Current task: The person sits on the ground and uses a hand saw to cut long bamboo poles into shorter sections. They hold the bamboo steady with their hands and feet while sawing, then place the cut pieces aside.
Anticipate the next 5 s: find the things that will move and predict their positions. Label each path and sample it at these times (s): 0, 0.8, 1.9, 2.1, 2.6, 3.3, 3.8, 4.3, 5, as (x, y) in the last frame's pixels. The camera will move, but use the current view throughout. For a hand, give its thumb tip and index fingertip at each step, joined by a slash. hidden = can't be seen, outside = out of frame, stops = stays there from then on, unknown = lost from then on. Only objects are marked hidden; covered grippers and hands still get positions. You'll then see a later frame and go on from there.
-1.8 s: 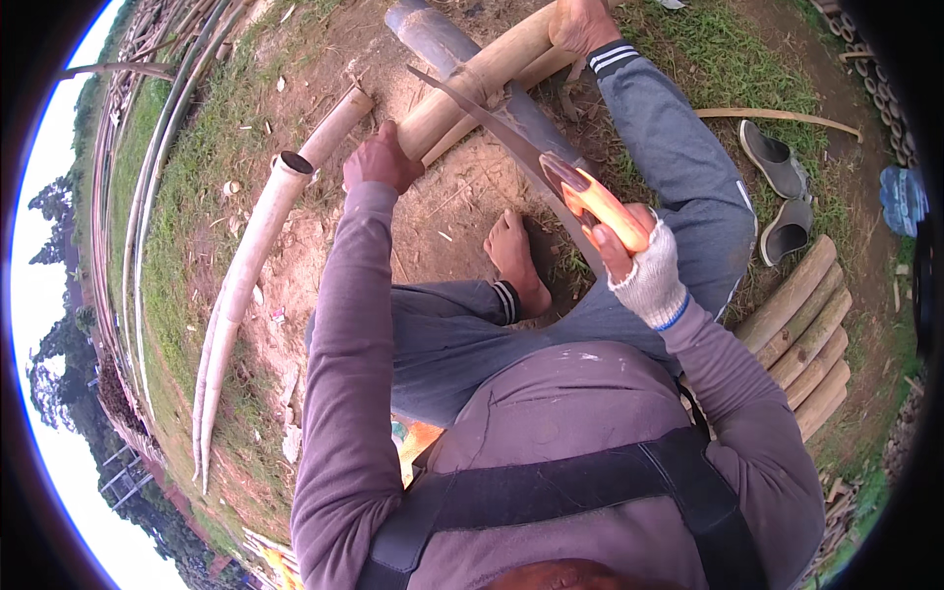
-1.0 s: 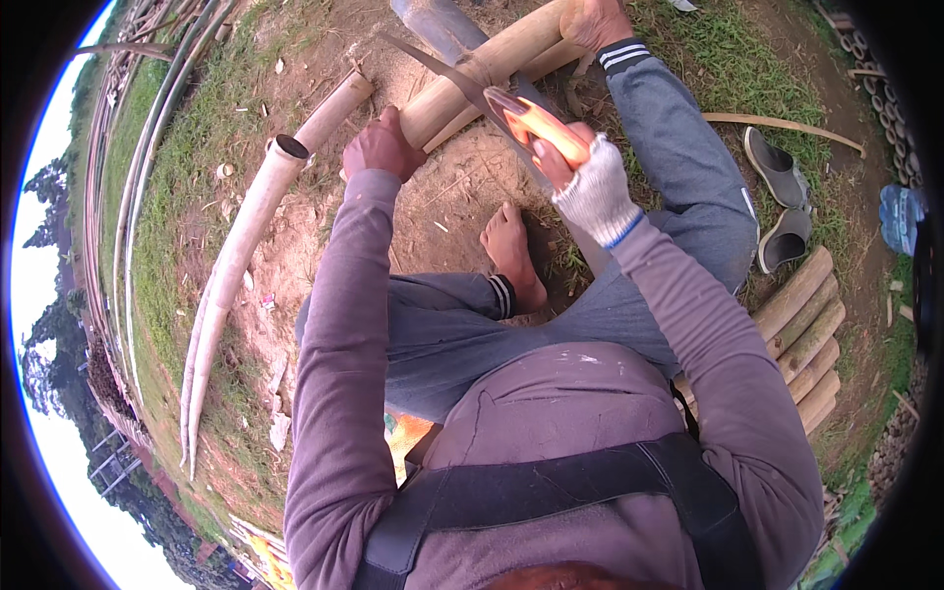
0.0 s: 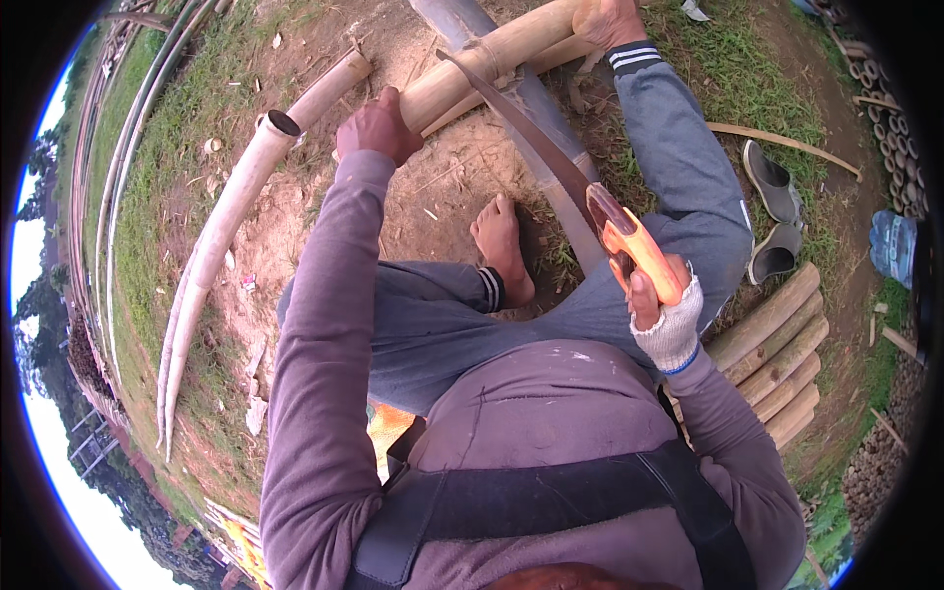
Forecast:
hand saw with orange handle: (572, 180) (467, 43) (475, 56) (566, 173) (551, 154) (556, 158) (568, 174) (555, 157) (540, 140)
thick tan bamboo pole: (531, 32) (558, 21) (552, 30) (533, 32) (532, 31) (539, 31) stops
right hand: (623, 264)/(626, 257) (503, 85)/(526, 88) (506, 86)/(531, 86) (616, 240)/(620, 233) (602, 214)/(608, 205) (601, 222)/(607, 214) (615, 241)/(618, 231) (606, 228)/(613, 219) (586, 196)/(597, 191)

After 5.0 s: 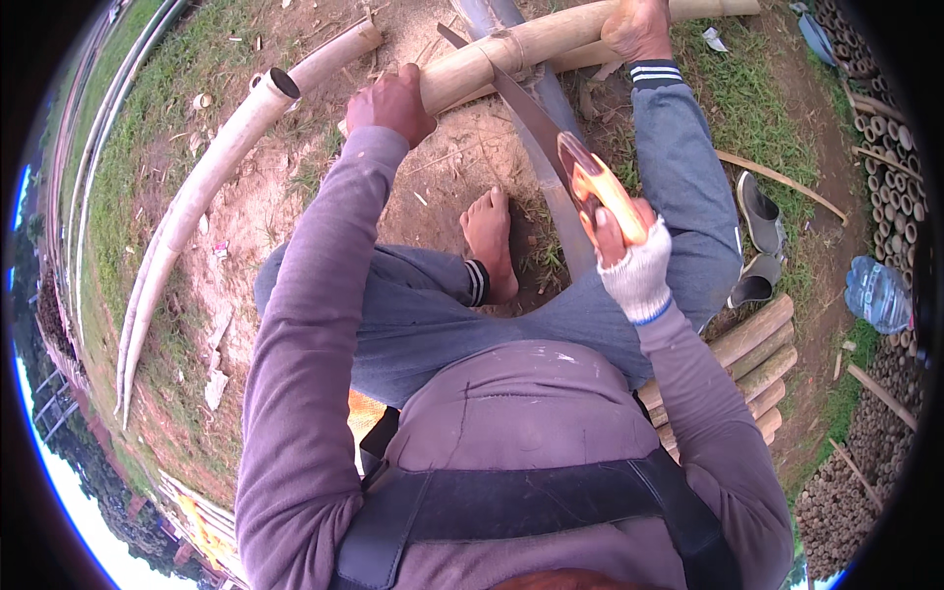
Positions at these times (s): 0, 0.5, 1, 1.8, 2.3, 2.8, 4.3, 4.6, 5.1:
hand saw with orange handle: (552, 140) (571, 166) (574, 172) (511, 46) (516, 70) (526, 98) (481, 157) (471, 173) (452, 215)
thick tan bamboo pole: (566, 28) (568, 25) (565, 24) (584, 23) (576, 23) (575, 24) (614, 16) stops
short bamboo section: (447, 80) (447, 79) (445, 79) (454, 72) (447, 77) (444, 81) (173, 275) (283, 417) (351, 459)
left hand: (425, 116)/(409, 84) (422, 115)/(407, 87) (420, 114)/(406, 84) (430, 110)/(414, 78) (431, 115)/(412, 82) (429, 121)/(408, 84) (165, 263)/(154, 245) (273, 410)/(279, 406) (367, 449)/(351, 466)
right hand: (591, 202)/(600, 199) (614, 235)/(618, 231) (616, 241)/(622, 238) (530, 89)/(553, 91) (546, 121)/(564, 121) (550, 148)/(569, 146) (561, 162)/(570, 166) (556, 149)/(572, 154) (547, 150)/(566, 154)

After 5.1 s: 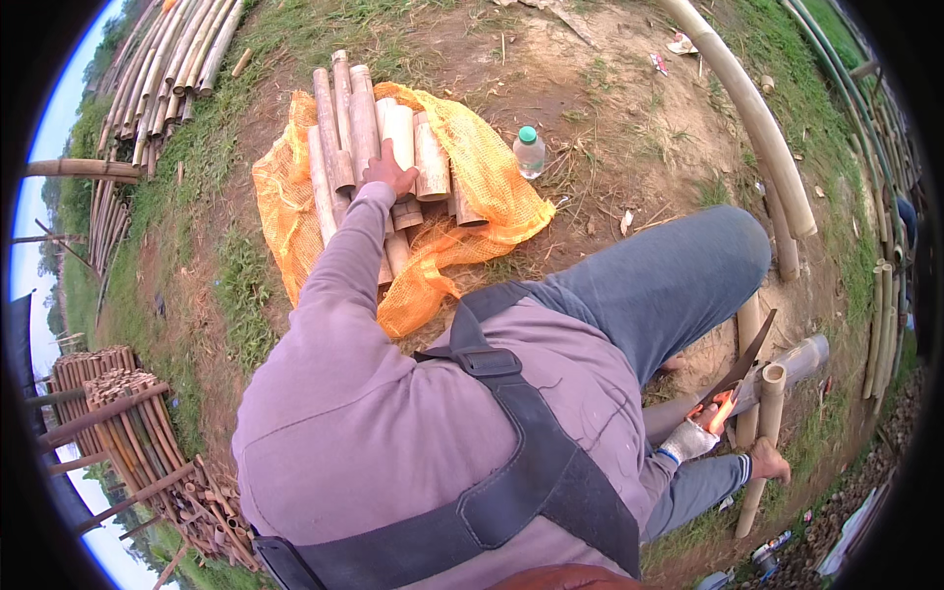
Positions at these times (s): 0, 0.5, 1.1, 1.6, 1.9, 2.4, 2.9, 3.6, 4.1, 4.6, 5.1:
hand saw with orange handle: (737, 372) (762, 398) (641, 538) (662, 547) (663, 557) (663, 557) (663, 557) (663, 557) (617, 513) (616, 499) (626, 503)
thick tan bamboo pole: (765, 438) (765, 438) (765, 438) (759, 464) (729, 477) (788, 519) (800, 452) (769, 453) (766, 449) (768, 442) (767, 450)
left hand: (413, 169)/(382, 141) (427, 151)/(402, 122) (788, 314)/(816, 298) (745, 397)/(765, 378) (708, 439)/(691, 421) (740, 447)/(769, 431) (837, 260)/(883, 281) (758, 365)/(787, 357) (761, 346)/(790, 336) (761, 330)/(789, 317) (761, 330)/(790, 318)
right hand: (738, 417)/(726, 423) (729, 451)/(716, 455) (613, 536)/(602, 539) (640, 545)/(637, 540) (726, 484)/(730, 451) (758, 518)/(768, 533) (722, 540)/(749, 561) (667, 510)/(668, 522) (572, 475)/(563, 475) (554, 461)/(551, 459) (581, 472)/(575, 471)

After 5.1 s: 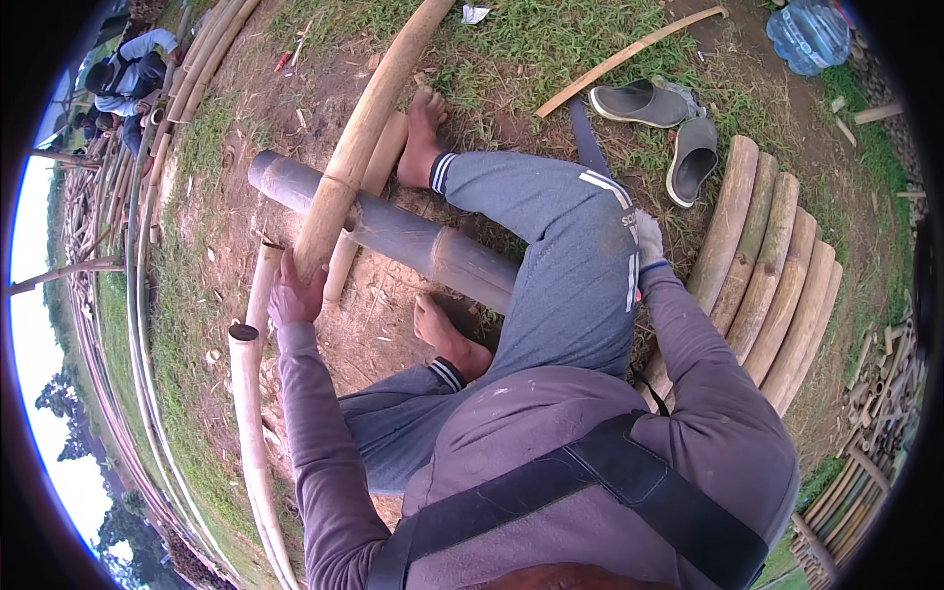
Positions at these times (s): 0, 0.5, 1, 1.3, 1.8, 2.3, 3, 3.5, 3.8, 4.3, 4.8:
hand saw with orange handle: (592, 153) (584, 139) (584, 139) (584, 139) (584, 139) (584, 139) (584, 139) (584, 139) (584, 139) (588, 161) (594, 196)
thick tan bamboo pole: (361, 130) (339, 143) (334, 116) (307, 176) stops
thin flat bamboo strip: (627, 53) (614, 57) (491, 9) (353, 81) (358, 104) (379, 66) (377, 73) (369, 72) (359, 83) (372, 104) (315, 209)
left hand: (321, 273)/(283, 254) (331, 275)/(292, 256) (345, 239)/(309, 215) (378, 198)/(372, 194) (365, 208)/(337, 185) (362, 165)/(345, 135) (356, 164)/(341, 136) (345, 170)/(330, 144) (336, 171)/(323, 151) (339, 166)/(328, 148) (330, 181)/(325, 165)
right hand: (608, 217)/(613, 218) (555, 100)/(557, 108) (471, 93)/(474, 92) (373, 236)/(378, 237) (570, 198)/(581, 186) (633, 246)/(627, 250) (594, 243)/(603, 237) (417, 145)/(444, 120) (390, 138)/(419, 100) (602, 221)/(600, 214) (684, 264)/(678, 237)

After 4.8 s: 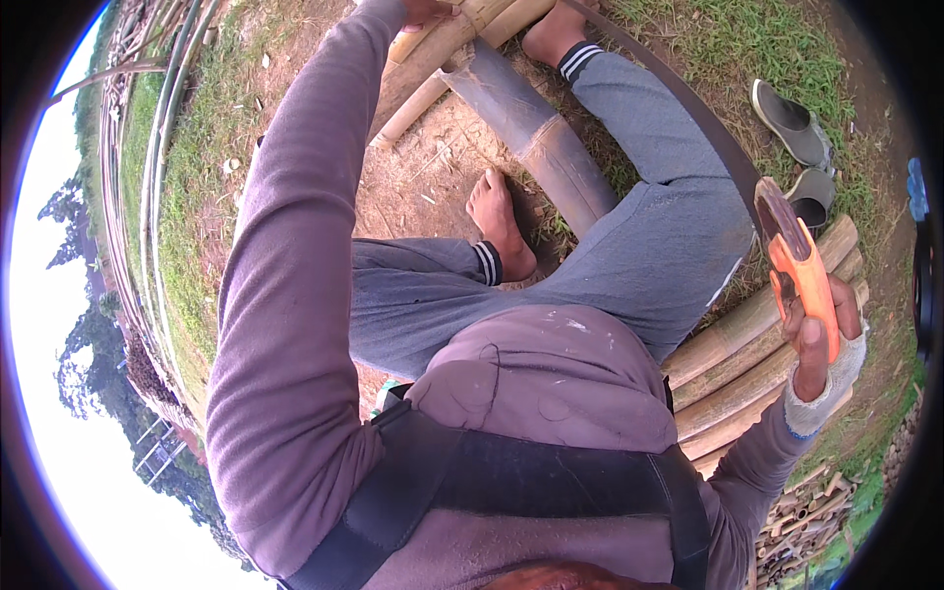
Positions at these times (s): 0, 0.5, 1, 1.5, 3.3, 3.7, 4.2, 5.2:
hand saw with orange handle: (749, 184) (539, 163) (520, 152) (519, 146) (468, 99) (443, 102) (446, 102) (439, 86)
thick tan bamboo pole: (457, 32) (457, 32) (457, 32) (457, 32) (436, 39) (451, 19) (466, 6) (453, 16)
thin flat bamboo strip: (415, 35) (399, 43) (397, 44) (397, 45) (786, 63) stops
left hand: (441, 15)/outside (431, 9)/(432, 1) outside/(429, 9) outside (392, 123)/(365, 90) (390, 105)/(360, 89) (387, 66)/(372, 87) (392, 51)/(378, 76)
right hand: (812, 319)/(803, 281) (595, 255)/(613, 225) (566, 232)/(582, 205) (562, 220)/(577, 198) (545, 172)/(557, 154) (514, 164)/(529, 143) (518, 167)/(534, 144) (512, 140)/(523, 121)

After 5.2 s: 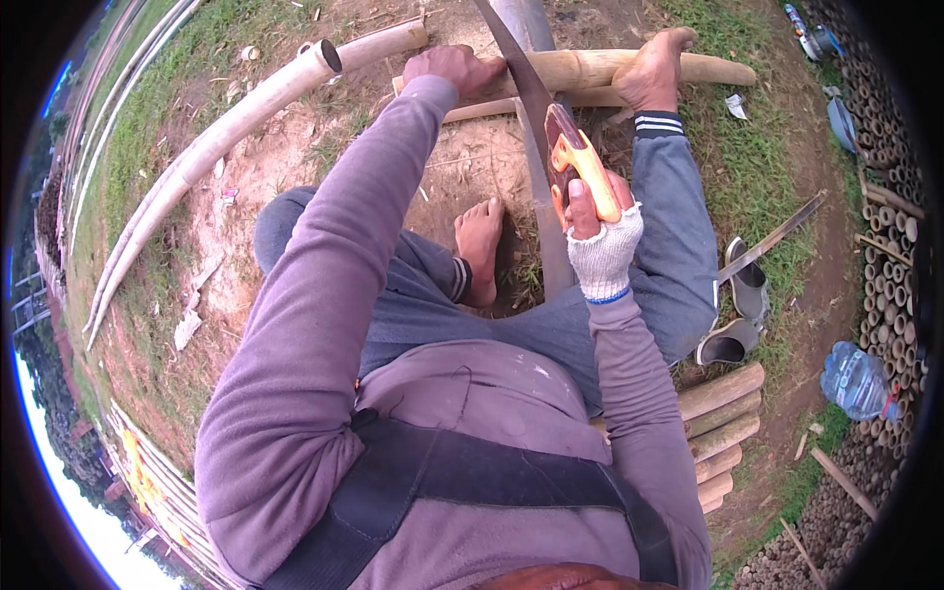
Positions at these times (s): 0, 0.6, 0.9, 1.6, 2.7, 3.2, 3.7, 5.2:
hand saw with orange handle: (546, 115) (526, 96) (520, 88) (521, 68) (533, 102) (530, 81) (534, 105) (570, 197)
thick tan bamboo pole: (575, 69) (566, 72) (563, 69) (563, 69) (566, 68) (569, 68) (565, 70) (553, 74)
left hand: (502, 58)/(464, 68) (483, 78)/(456, 64) (450, 115)/(435, 73) (454, 109)/(446, 75) (457, 109)/(450, 73) (460, 111)/(450, 72) (458, 113)/(449, 74) (452, 115)/(445, 81)
right hand: (573, 190)/(583, 181) (554, 151)/(566, 148) (551, 142)/(560, 149) (557, 106)/(564, 115) (580, 163)/(585, 145) (574, 136)/(577, 125) (583, 168)/(586, 156) (612, 287)/(616, 254)

